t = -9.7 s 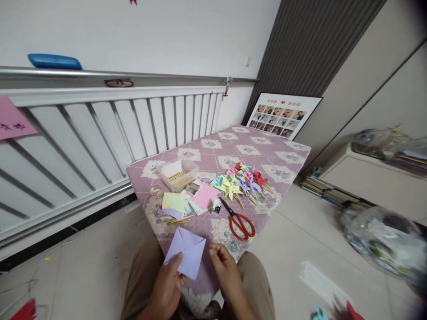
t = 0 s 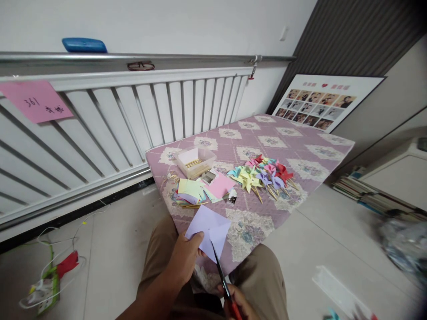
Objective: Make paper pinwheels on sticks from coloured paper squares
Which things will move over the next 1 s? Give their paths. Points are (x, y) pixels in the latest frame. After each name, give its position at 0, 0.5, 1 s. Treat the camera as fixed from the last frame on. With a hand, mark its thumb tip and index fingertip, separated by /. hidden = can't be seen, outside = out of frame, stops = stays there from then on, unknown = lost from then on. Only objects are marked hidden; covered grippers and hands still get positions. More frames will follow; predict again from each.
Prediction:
lavender paper square: (209, 231) (205, 250) (211, 273)
red-handled scissors: hidden (256, 283) (240, 279)
left hand: (205, 232)/(207, 233) (197, 246)/(200, 249) (207, 264)/(215, 264)

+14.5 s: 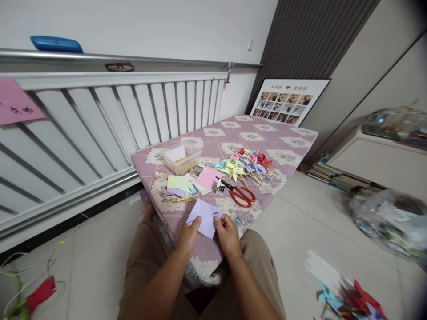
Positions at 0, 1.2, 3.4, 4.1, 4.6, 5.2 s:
lavender paper square: (204, 217) (205, 220) (209, 226) (211, 247) (212, 239) (210, 236)
right hand: (215, 218)/(215, 222) (213, 235)/(211, 230) (228, 224)/(227, 221) (209, 247)/(206, 242) (213, 240)/(211, 236) (211, 238)/(208, 234)

